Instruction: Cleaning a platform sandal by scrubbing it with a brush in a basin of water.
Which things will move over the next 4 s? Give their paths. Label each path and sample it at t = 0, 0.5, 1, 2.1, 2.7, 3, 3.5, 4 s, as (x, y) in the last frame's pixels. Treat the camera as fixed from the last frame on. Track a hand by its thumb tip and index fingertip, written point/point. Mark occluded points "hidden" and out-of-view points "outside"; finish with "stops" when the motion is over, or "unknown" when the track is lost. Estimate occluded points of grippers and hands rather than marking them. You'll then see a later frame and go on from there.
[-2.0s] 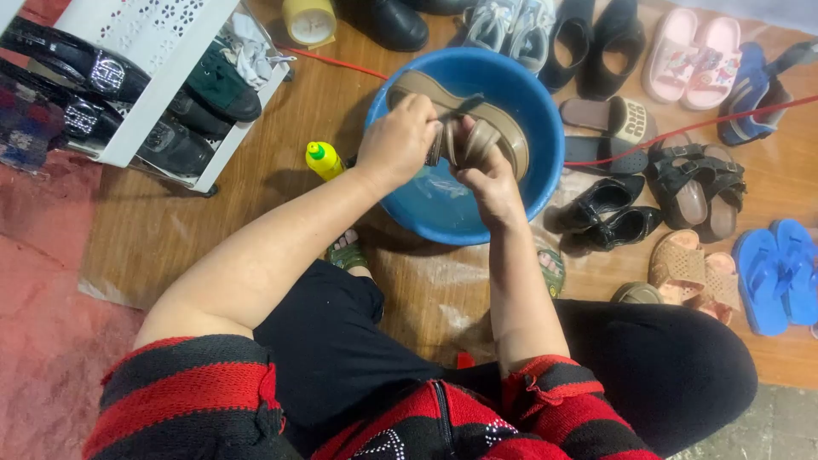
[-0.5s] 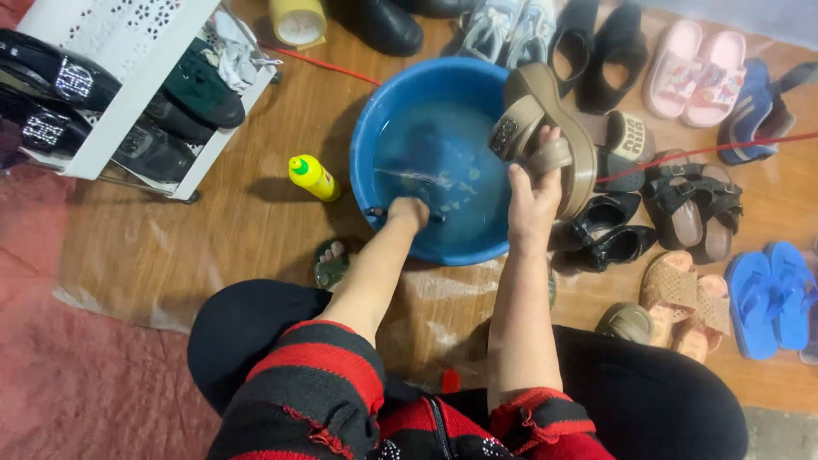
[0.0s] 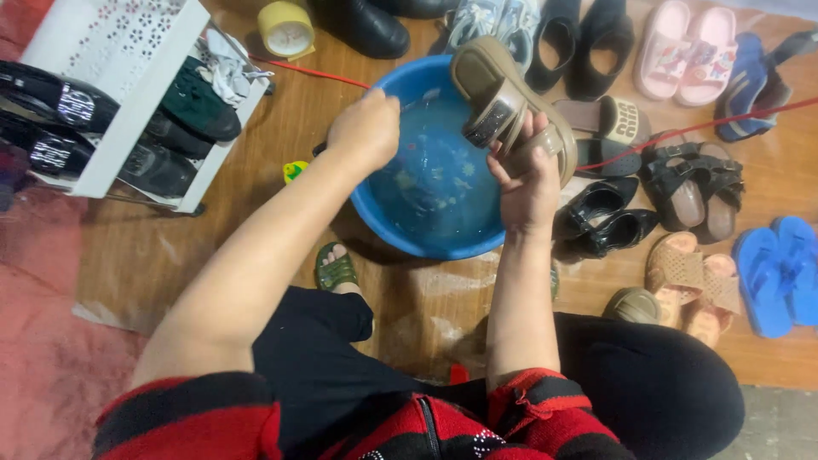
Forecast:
tan platform sandal: (514, 109) (478, 111) (464, 112) (466, 100) (468, 99) (472, 101) stops
black toothbrush: (406, 106) (438, 127) (427, 126) (437, 122) (432, 116) (439, 132) (435, 122) (418, 106)
left hand: (388, 118)/(391, 116) (416, 148)/(431, 121) (409, 142)/(416, 115) (416, 152)/(429, 117) (417, 141)/(422, 105) (419, 147)/(429, 115) (413, 140)/(422, 105) (403, 128)/(408, 94)
right hand: (538, 148)/(545, 115) (480, 162)/(503, 119) (487, 163)/(497, 119) (543, 148)/(505, 117) (554, 152)/(512, 118) (560, 153)/(514, 115) (569, 152)/(516, 115) (571, 155)/(516, 122)

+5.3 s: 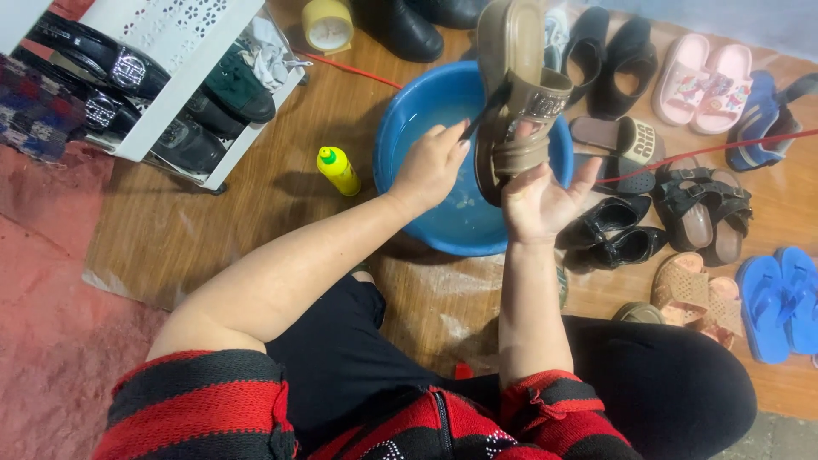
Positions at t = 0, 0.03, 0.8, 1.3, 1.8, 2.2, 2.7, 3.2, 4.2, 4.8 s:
tan platform sandal: (519, 100) (519, 100) (493, 105) (488, 107) (490, 114) (495, 113) (508, 110) (504, 112) stops
black toothbrush: (473, 125) (473, 127) (453, 101) (450, 99) (459, 114) (419, 77) (455, 120) (436, 93) (452, 97) (451, 99)
left hand: (467, 143)/(469, 126) (466, 144)/(468, 126) (440, 116)/(442, 97) (434, 110)/(425, 114) (447, 122)/(435, 127) (405, 88)/(399, 98) (443, 128)/(433, 134) (426, 105)/(415, 112) (438, 107)/(425, 115) (436, 110)/(425, 120)
right hand: (603, 157)/(554, 118) (605, 157)/(555, 119) (590, 166)/(526, 118) (584, 170)/(519, 123) (592, 168)/(531, 123) (600, 169)/(534, 117) (614, 171)/(544, 108) (607, 168)/(535, 104) (597, 170)/(533, 117) (596, 170)/(537, 117)

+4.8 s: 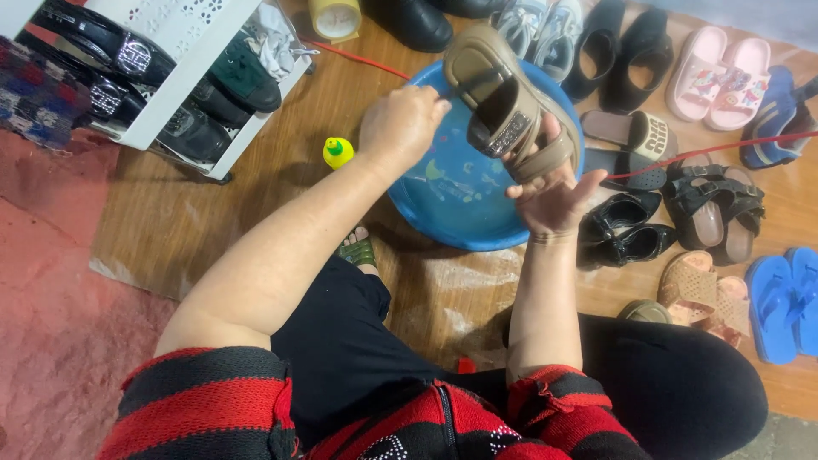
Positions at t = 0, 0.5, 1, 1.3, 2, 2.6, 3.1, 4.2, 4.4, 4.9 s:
tan platform sandal: (506, 109) (508, 106) (561, 103) (562, 104) (557, 98) (508, 104) (508, 103) (498, 102) (497, 103) (507, 101)
black toothbrush: (458, 91) (457, 92) (410, 166) (426, 187) (430, 109) (439, 93) (494, 125) (500, 133) (515, 150) (421, 61)
left hand: (443, 102)/(431, 112) (440, 104)/(432, 111) (386, 163)/(385, 163) (418, 191)/(417, 195) (407, 111)/(406, 116) (427, 106)/(425, 107) (457, 138)/(455, 143) (468, 138)/(454, 158) (479, 155)/(468, 172) (404, 81)/(392, 91)
right hand: (604, 165)/(545, 111) (609, 169)/(553, 114) (643, 170)/(598, 111) (645, 167)/(595, 113) (644, 175)/(597, 111) (563, 176)/(536, 120) (557, 177)/(535, 122) (514, 182)/(509, 128) (519, 186)/(499, 125) (550, 179)/(522, 130)

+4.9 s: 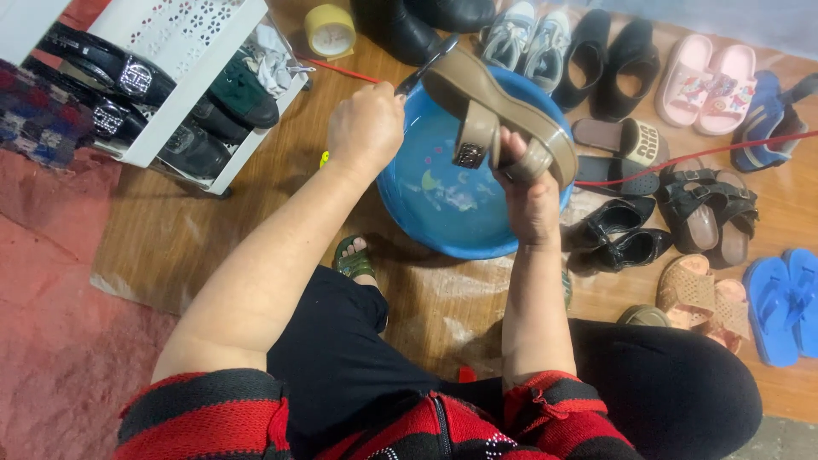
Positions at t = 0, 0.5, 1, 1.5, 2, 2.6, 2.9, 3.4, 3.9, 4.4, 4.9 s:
tan platform sandal: (498, 115) (508, 119) (528, 100) (506, 101) (480, 110) (495, 106) (508, 108) (518, 105) (518, 102) (484, 134) (482, 137)
black toothbrush: (414, 78) (428, 84) (440, 85) (432, 70) (424, 65) (420, 68) (458, 114) (462, 128) (464, 137) (499, 159) (498, 184)
left hand: (398, 97)/(387, 108) (416, 103)/(404, 112) (427, 109)/(420, 121) (419, 99)/(413, 106) (413, 91)/(413, 99) (418, 87)/(419, 76) (444, 138)/(438, 132) (445, 148)/(439, 148) (444, 155)/(440, 153) (462, 175)/(463, 167) (462, 139)/(447, 137)
right hand: (542, 190)/(514, 142) (583, 189)/(542, 139) (608, 184)/(574, 129) (596, 174)/(533, 115) (588, 171)/(509, 129) (593, 169)/(519, 122) (600, 172)/(535, 124) (610, 171)/(549, 124) (612, 173)/(553, 123) (517, 157)/(509, 136) (497, 160)/(497, 133)

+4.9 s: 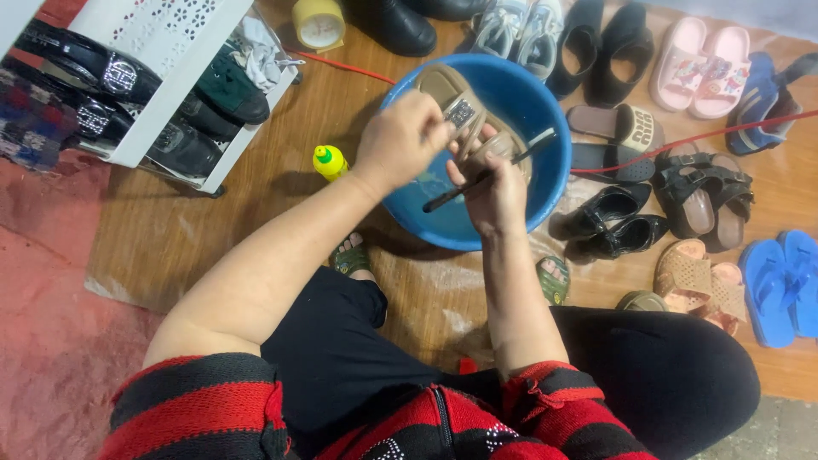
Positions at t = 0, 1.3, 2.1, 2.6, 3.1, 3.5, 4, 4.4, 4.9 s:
tan platform sandal: (470, 125) (363, 71) (354, 88) (374, 100) (378, 107) (377, 106) (372, 106) (367, 100) (368, 96)
black toothbrush: (488, 172) (473, 175) (474, 181) (488, 100) (474, 101) (471, 104) (473, 111) (458, 108) (452, 112)
left hand: (450, 127)/(436, 126) (311, 55)/(363, 47) (371, 83)/(381, 67) (421, 140)/(430, 94) (425, 138)/(433, 93) (425, 140)/(434, 94) (422, 138)/(432, 96) (416, 125)/(427, 91) (421, 134)/(433, 116)
right hand: (487, 149)/(487, 122) (479, 187)/(477, 191) (486, 192)/(480, 186) (500, 130)/(495, 101) (489, 128)/(485, 106) (478, 120)/(476, 103) (481, 129)/(480, 116) (464, 132)/(466, 117) (465, 130)/(464, 114)

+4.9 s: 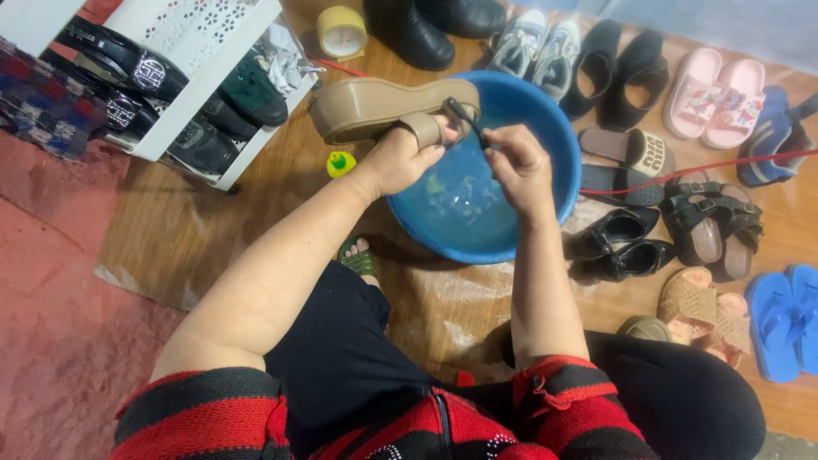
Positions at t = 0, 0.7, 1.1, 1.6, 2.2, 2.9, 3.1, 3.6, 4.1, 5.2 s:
tan platform sandal: (394, 110) (396, 110) (396, 107) (409, 114) (414, 110) (412, 117) (418, 129) (415, 119) (395, 98) (429, 128)
black toothbrush: (476, 129) (473, 136) (466, 139) (470, 128) (452, 138) (455, 156) (459, 137) (453, 151) (459, 173) (471, 144)
left hand: (444, 150)/(456, 132) (436, 142)/(443, 125) (445, 148)/(459, 108) (447, 163)/(462, 130) (423, 145)/(449, 83) (357, 65)/(443, 79) (383, 71)/(465, 95) (356, 59)/(453, 79) (329, 53)/(417, 51) (401, 77)/(478, 99)
right hand: (486, 147)/(487, 132) (488, 156)/(487, 145) (476, 154)/(477, 142) (480, 147)/(480, 133) (466, 155)/(465, 139) (475, 173)/(469, 157) (474, 157)/(470, 139) (468, 172)/(465, 158) (478, 188)/(471, 177) (502, 161)/(487, 144)

